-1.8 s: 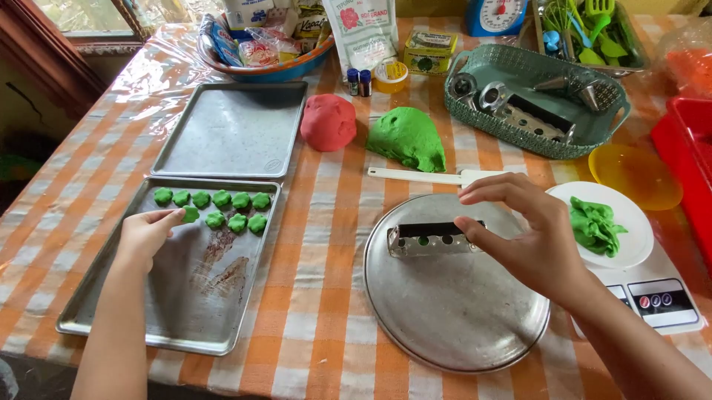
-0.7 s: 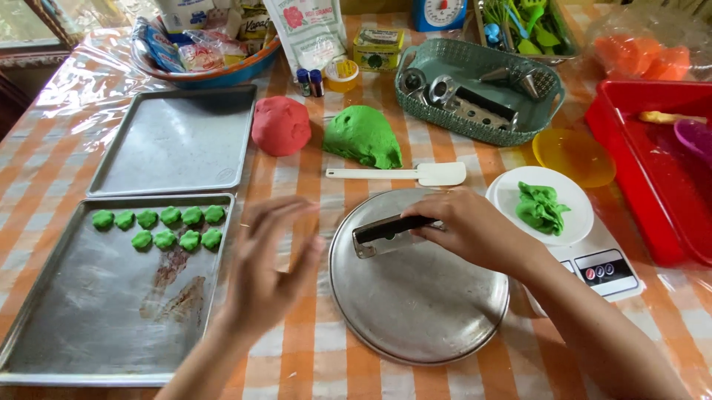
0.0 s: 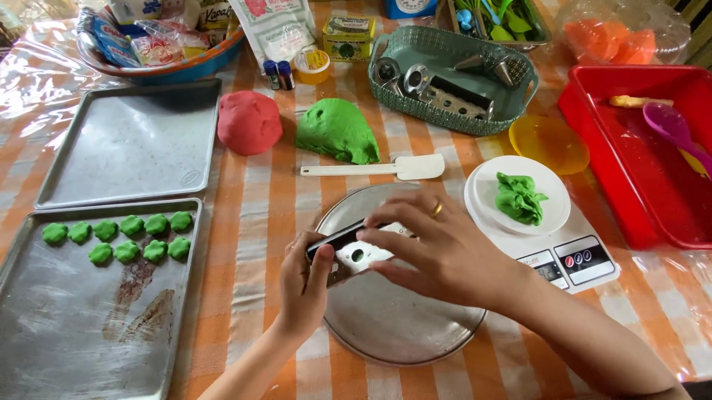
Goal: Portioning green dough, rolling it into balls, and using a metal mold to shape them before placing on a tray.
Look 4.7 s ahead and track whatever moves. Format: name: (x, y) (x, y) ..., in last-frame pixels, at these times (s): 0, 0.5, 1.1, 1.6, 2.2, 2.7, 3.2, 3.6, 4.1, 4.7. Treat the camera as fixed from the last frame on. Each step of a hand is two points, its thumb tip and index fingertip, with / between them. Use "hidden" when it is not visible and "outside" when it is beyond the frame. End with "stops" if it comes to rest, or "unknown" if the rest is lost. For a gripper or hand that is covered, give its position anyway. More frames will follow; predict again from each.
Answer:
metal flower mold with black handle: (362, 244) (361, 231) (363, 234) (364, 234) (362, 235) (361, 234) (361, 234) (359, 231) (302, 193) (294, 194)
left hand: (326, 245)/(333, 255) (326, 242)/(333, 259) (326, 245)/(335, 258) (323, 240)/(335, 253) (326, 239)/(338, 256) (327, 237)/(335, 258) (326, 238)/(337, 256) (326, 243)/(337, 250) (287, 216)/(299, 209) (259, 199)/(283, 208)
right hand: (371, 263)/(365, 237) (358, 267)/(352, 264) (363, 288)/(336, 260) (364, 280)/(350, 267) (366, 285)/(350, 268) (366, 286)/(347, 267) (365, 284)/(345, 268) (360, 282)/(361, 269) (376, 258)/(378, 234) (364, 277)/(369, 247)

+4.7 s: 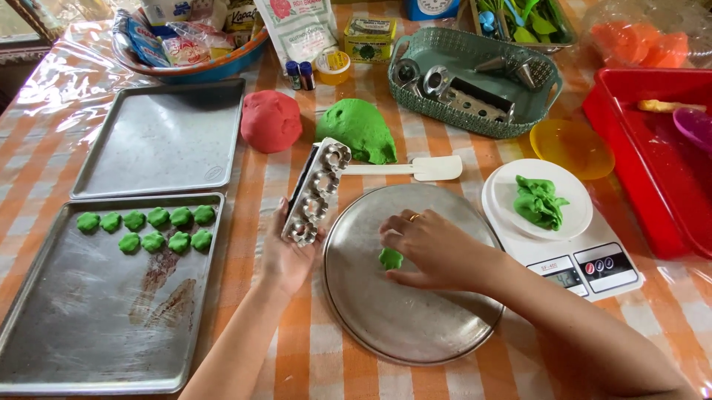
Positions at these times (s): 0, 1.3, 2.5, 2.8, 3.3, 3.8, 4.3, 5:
metal flower mold with black handle: (316, 192) (316, 205) (316, 205) (316, 205) (316, 205) (316, 205) (339, 186) (358, 230)
green dough flower: (390, 259) (375, 262) (103, 244) stops
left hand: (282, 196)/(304, 206) (333, 227)/(328, 213) (97, 236)/(98, 249) (86, 238)/(91, 247) (213, 187)/(193, 175) (363, 197)/(340, 155) (313, 153)/(331, 144) (301, 194)/(322, 219)
right hand: (382, 276)/(386, 247) (379, 264)/(369, 256) (367, 334)/(363, 325) (370, 334)/(366, 325) (484, 136)/(472, 112) (558, 152)/(550, 146) (560, 148)/(556, 132) (480, 253)/(447, 260)

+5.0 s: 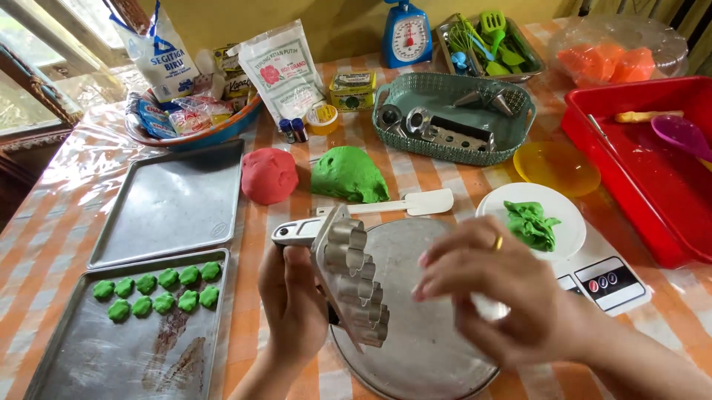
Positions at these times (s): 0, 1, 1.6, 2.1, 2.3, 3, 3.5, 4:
metal flower mold with black handle: (349, 278) (370, 284) (380, 278) (347, 271) (372, 282) (356, 261) (332, 267) (309, 273)
left hand: (293, 251)/(316, 270) (368, 232)/(370, 260) (342, 282)/(339, 270) (304, 221)/(331, 236) (357, 216)/(358, 255) (321, 208)/(346, 221) (285, 257)/(295, 258) (258, 255)/(274, 264)
right hand: (464, 290)/(431, 301) (417, 349)/(386, 319) (429, 302)/(397, 227) outside/(400, 314) (434, 393)/(391, 341) (405, 345)/(385, 294) (524, 122)/(523, 108) (575, 171)/(536, 148)

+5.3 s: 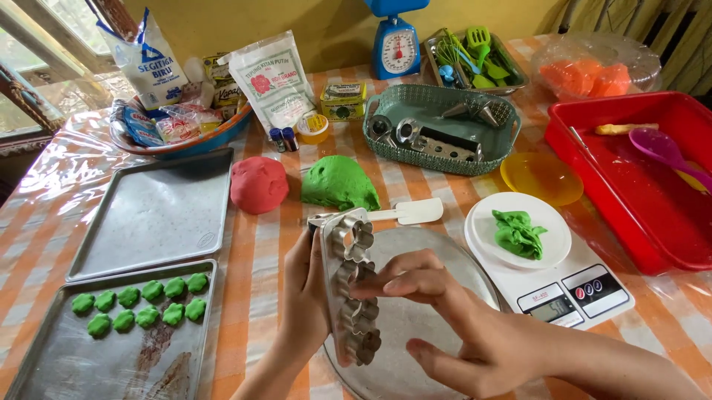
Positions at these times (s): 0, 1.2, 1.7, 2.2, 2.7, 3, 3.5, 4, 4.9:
metal flower mold with black handle: (349, 289) (379, 273) (330, 260) (324, 272) (354, 285) (365, 287) (372, 259) (367, 291) (365, 298)
left hand: (321, 234)/(344, 251) (347, 273)/(336, 259) (291, 272)/(279, 254) (286, 239)/(300, 240) (326, 238)/(330, 263) (342, 243)/(340, 262) (355, 272)/(331, 262) (346, 239)/(349, 270) (348, 234)/(369, 249)
right hand: (413, 336)/(389, 297) (431, 322)/(401, 223) (506, 162)/(511, 156) (517, 176)/(522, 180) (449, 279)/(433, 285) (422, 297)/(411, 272) (490, 266)/(428, 223) (414, 313)/(409, 262) (404, 289)/(399, 246)

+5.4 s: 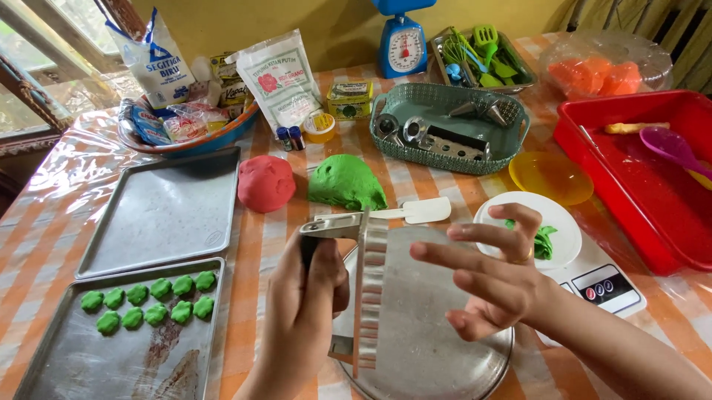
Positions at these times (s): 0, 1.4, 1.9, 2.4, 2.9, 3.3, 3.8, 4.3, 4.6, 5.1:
metal flower mold with black handle: (363, 289) (171, 294) (185, 280) (287, 252) (320, 263) (315, 301) (332, 259) (351, 268) (355, 263) (345, 287)
left hand: (328, 246)/(333, 278) (140, 283)/(106, 279) (126, 268)/(97, 259) (237, 229)/(257, 237) (277, 242)/(299, 240) (266, 263)/(283, 256) (305, 211)/(328, 243) (349, 233)/(351, 260) (343, 222)/(341, 253) (321, 234)/(341, 225)
right hand: (454, 320)/(449, 276) (545, 180)/(538, 183) (562, 179)/(531, 155) (460, 252)/(438, 211) (406, 338)/(371, 318) (413, 348)/(387, 262) (411, 375)/(392, 340) (387, 340)/(379, 336) (399, 339)/(387, 326) (457, 315)/(438, 292)

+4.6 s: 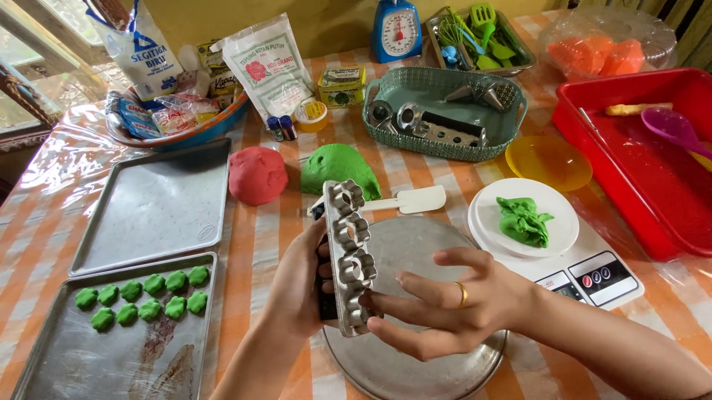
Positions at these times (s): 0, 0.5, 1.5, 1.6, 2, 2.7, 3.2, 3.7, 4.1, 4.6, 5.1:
metal flower mold with black handle: (348, 258) (338, 282) (349, 342) (331, 344) (223, 352) (326, 352) (318, 351) (278, 355) (313, 356) (321, 355) (304, 359)
left hand: (335, 216)/(333, 248) (312, 229)/(332, 219) (304, 348)/(294, 349) (259, 356)/(263, 359) (126, 324)/(166, 359) (300, 334)/outside (286, 359)/outside (240, 364)/outside (288, 362)/(210, 396) (255, 365)/(241, 378) (216, 378)/(242, 354)
right hand: (391, 335)/(377, 323) (447, 311)/(427, 288) (426, 324)/(424, 293) (442, 302)/(441, 274) (424, 292)/(412, 289) (366, 369)/(368, 362) (398, 365)/(383, 379) (394, 374)/(381, 380) (372, 378)/(356, 376) outside/(375, 397) outside/(386, 391)

